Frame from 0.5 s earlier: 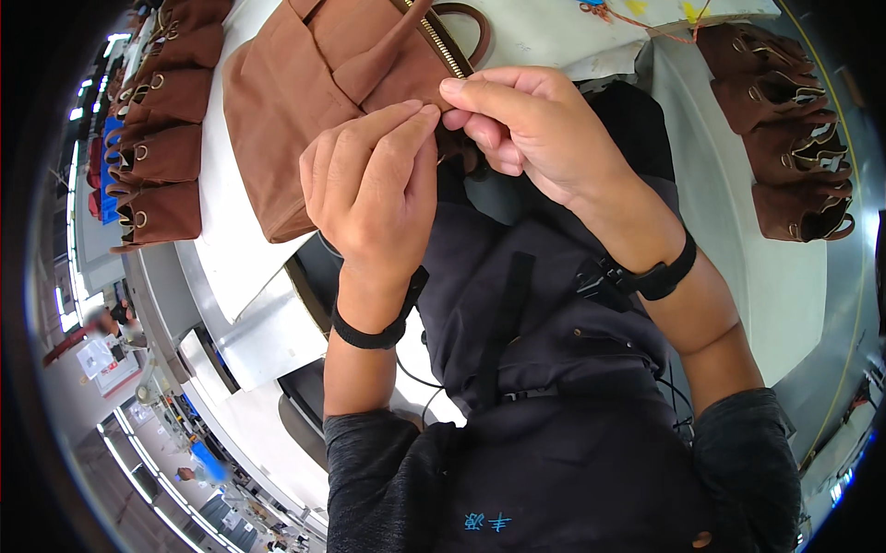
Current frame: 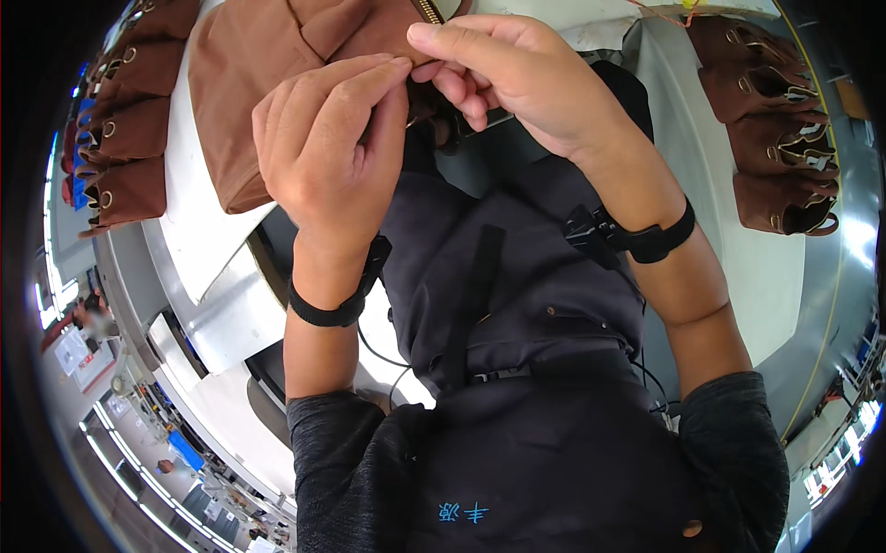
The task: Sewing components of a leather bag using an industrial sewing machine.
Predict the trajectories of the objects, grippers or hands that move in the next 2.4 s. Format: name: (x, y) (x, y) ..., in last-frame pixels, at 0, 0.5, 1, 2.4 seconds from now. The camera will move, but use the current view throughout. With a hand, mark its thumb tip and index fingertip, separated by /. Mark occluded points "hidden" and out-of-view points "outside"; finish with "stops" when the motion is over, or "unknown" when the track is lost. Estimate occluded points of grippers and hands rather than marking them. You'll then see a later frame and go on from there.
brown leather bag with gold zipper: (312, 62) (352, 66) (324, 56) outside
left hand: (392, 74)/(398, 70) (344, 49)/(342, 9) outside outside
right hand: (411, 39)/(416, 83) (417, 46)/(423, 78) (429, 51)/(444, 90) (421, 25)/(439, 73)

